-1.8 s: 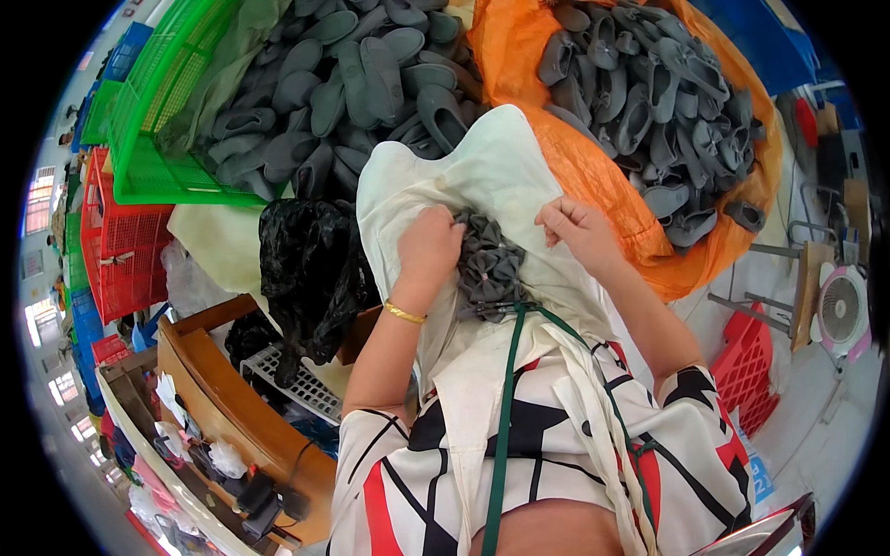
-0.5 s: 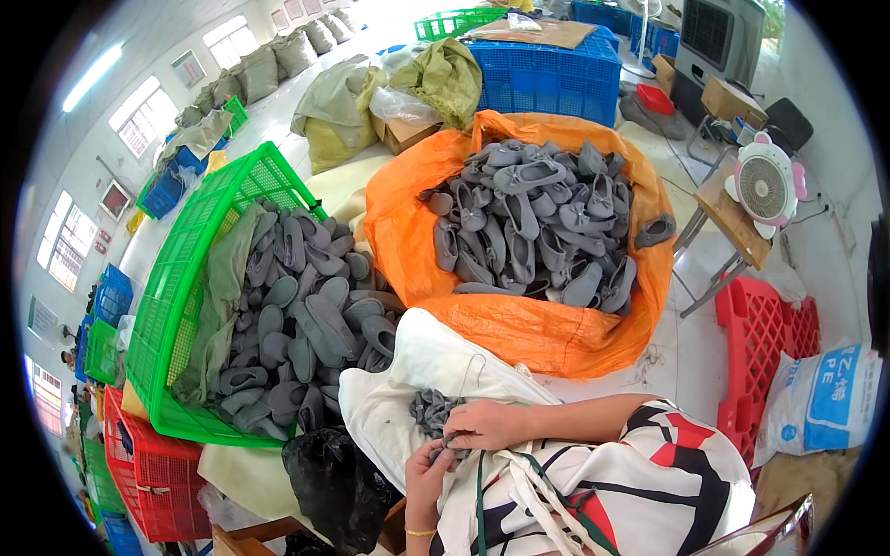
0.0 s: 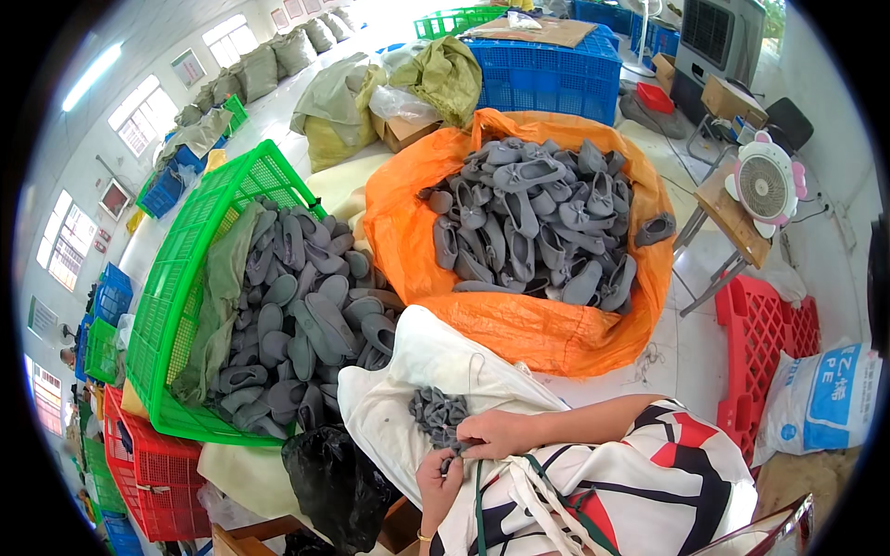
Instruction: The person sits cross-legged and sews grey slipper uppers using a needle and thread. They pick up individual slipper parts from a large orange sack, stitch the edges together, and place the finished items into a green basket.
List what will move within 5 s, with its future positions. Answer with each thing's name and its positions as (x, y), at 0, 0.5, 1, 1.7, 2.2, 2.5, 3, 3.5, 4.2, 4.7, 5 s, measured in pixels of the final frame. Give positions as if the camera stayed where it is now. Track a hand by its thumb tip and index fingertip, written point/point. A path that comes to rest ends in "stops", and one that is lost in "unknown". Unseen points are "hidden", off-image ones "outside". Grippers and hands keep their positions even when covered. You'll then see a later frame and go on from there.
small grey fabric bow: (453, 456) (453, 447) (454, 456) (460, 459) (465, 462) (464, 459) (460, 454) (455, 460) (432, 442) (413, 397) (414, 365)
sewing needle with thread: (460, 442) (463, 422) (459, 442) (458, 446) (466, 448) (459, 450) (457, 439) (432, 458) (455, 330) (426, 381) (430, 360)
left hand: (458, 460)/(456, 457) (457, 459)/(452, 446) (450, 459)/(441, 447) (452, 463)/(447, 451) (467, 466)/(455, 455) (465, 465)/(455, 456) (468, 455)/(460, 448) (465, 456)/(457, 448) (440, 439)/(436, 436) (402, 394)/(403, 388) (374, 325)/(375, 324)
right hand: (468, 458)/(471, 445) (474, 430)/(468, 424) (472, 439)/(465, 439) (473, 445)/(465, 448) (476, 452)/(476, 451) (470, 450)/(468, 451) (466, 442)/(461, 434) (441, 453)/(447, 451) (461, 333)/(454, 329) (429, 382)/(430, 379) (434, 359)/(436, 362)

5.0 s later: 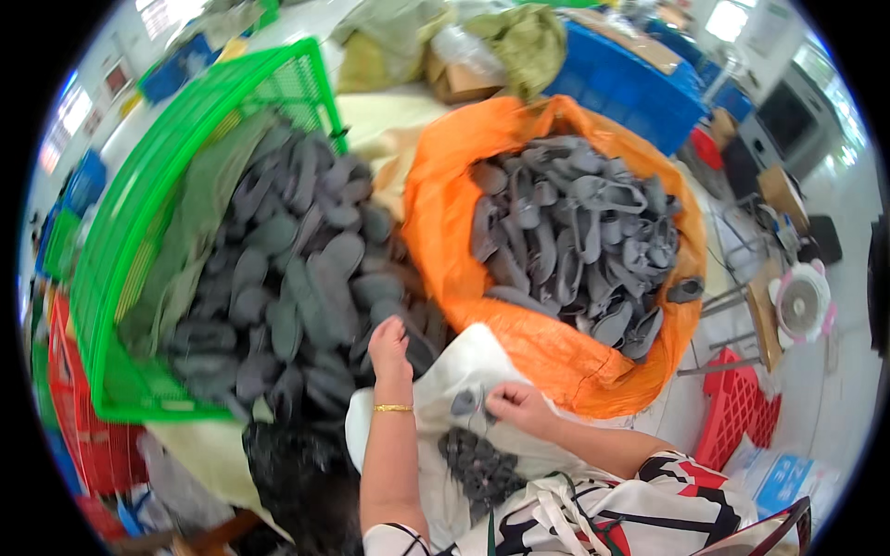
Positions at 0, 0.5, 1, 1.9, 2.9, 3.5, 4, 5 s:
grey slipper: (407, 338) (408, 327) (367, 407) (435, 512) (428, 492) stops
small grey fabric bow: (466, 403) (481, 402) (471, 399) (455, 516) (445, 506) (446, 505) (450, 504) (454, 501)
sewing needle with thread: (488, 402) (500, 399) (487, 397) (468, 516) (597, 439) (456, 483) stops
left hand: (405, 320)/(405, 317) (390, 305)/(398, 305) (378, 432)/(362, 409) (448, 501)/(446, 489) (412, 493)/(416, 477) (427, 489)/(419, 482) (431, 491)/(421, 479) (434, 487)/(430, 480)
right hand: (495, 404)/(493, 405) (500, 405)/(497, 405) (490, 403)/(486, 404) (476, 515)/(471, 507) (600, 432)/(604, 439) (470, 484)/(465, 481) (462, 486)/(456, 484) (464, 484)/(458, 479)

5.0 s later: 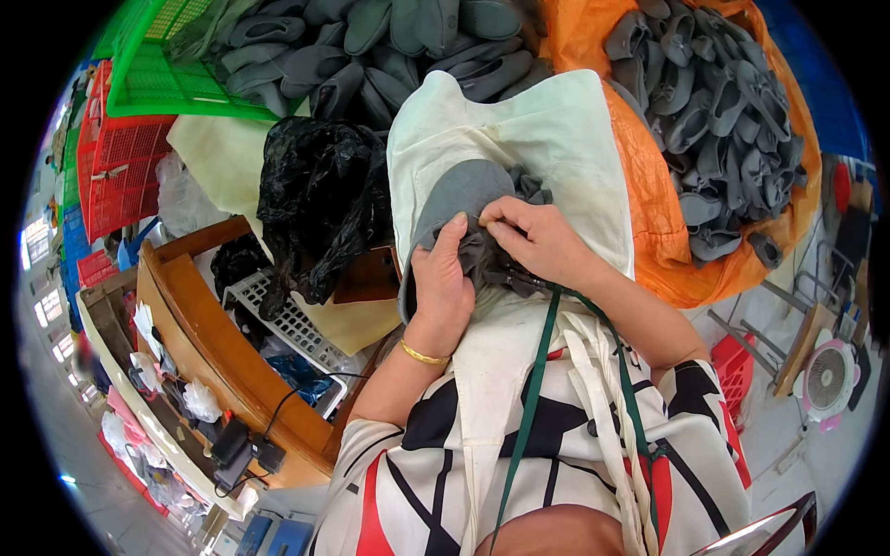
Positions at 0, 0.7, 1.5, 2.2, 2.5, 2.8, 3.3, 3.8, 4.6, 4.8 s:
grey slipper: (449, 225) (448, 222) (461, 233) (498, 205) (526, 219) (521, 210) (510, 196) stops
small grey fabric bow: (471, 247) (470, 248) (497, 236) (519, 227) (517, 257) (511, 233) (520, 233) (518, 243) (527, 244) (534, 250)
sewing needle with thread: (481, 222) (479, 223) (473, 205) (554, 214) (605, 201) (651, 192) (703, 191) (534, 250) (543, 252) (546, 254)
left hand: (459, 216)/(457, 209) (457, 216)/(456, 208) (485, 241)/(488, 232) (521, 249)/(516, 233) (534, 245)/(522, 241) (542, 239)/(518, 242) (516, 242)/(520, 240) (503, 239)/(521, 246) (509, 246)/(519, 243) (522, 256)/(525, 248)
right hand: (495, 228)/(491, 220) (492, 228)/(487, 219) (480, 220)/(485, 212) (556, 203)/(550, 220) (611, 194)/(602, 201) (661, 189)/(652, 195) (712, 195)/(707, 192) (550, 262)/(541, 252) (553, 265)/(545, 258) (554, 263)/(551, 261)

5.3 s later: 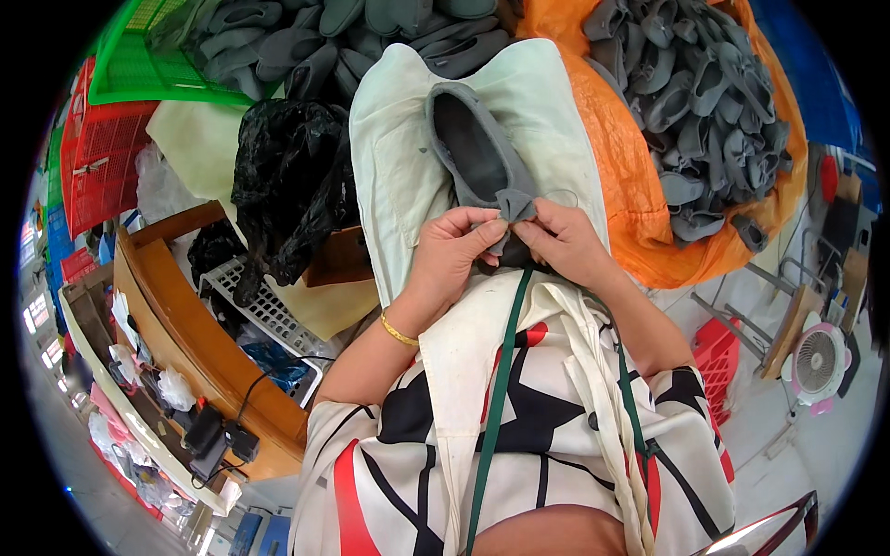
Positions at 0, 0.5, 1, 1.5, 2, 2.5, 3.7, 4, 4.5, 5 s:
small grey fabric bow: (509, 218) (509, 219) (513, 224) (482, 216) (471, 229) (482, 237) (479, 247) stops
sewing needle with thread: (512, 225) (512, 225) (504, 211) (480, 189) (484, 215) (625, 173) (484, 230) (482, 229) (479, 227) (461, 213)
left hand: (494, 224)/(499, 216) (496, 224)/(501, 217) (508, 229)/(508, 227) (479, 221)/(479, 213) (485, 234)/(483, 227) (477, 244)/(475, 232) (463, 259)/(471, 244) (470, 255)/(473, 244) (463, 260)/(473, 245) (464, 264)/(479, 242)
right hand: (519, 228)/(520, 234) (522, 230)/(517, 231) (511, 223)/(506, 209) (489, 195)/(490, 190) (488, 229)/(495, 223) (657, 155)/(640, 169) (503, 234)/(493, 227) (505, 231)/(494, 227) (493, 228)/(488, 220) (472, 212)/(475, 209)

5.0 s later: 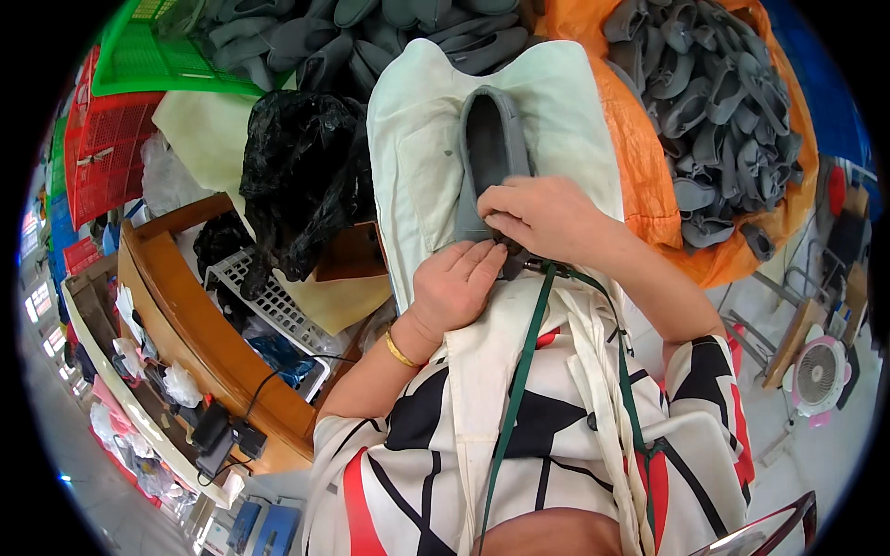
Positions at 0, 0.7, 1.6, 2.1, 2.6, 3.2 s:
small grey fabric bow: (505, 250) (486, 245) (483, 244) (484, 243) (480, 247) (494, 257)
sewing needle with thread: (484, 218) (507, 193) (497, 240) (496, 242) (490, 240) (484, 232)
left hand: (484, 269)/(501, 248) (480, 251)/(478, 237) (473, 250)/(467, 239) (476, 249)/(468, 240) (480, 252)/(471, 245) (479, 261)/(488, 248)
right hand: (496, 218)/(499, 215) (509, 165)/(507, 186) (515, 249)/(510, 244) (516, 257)/(521, 256) (503, 263)/(509, 252) (494, 228)/(497, 224)

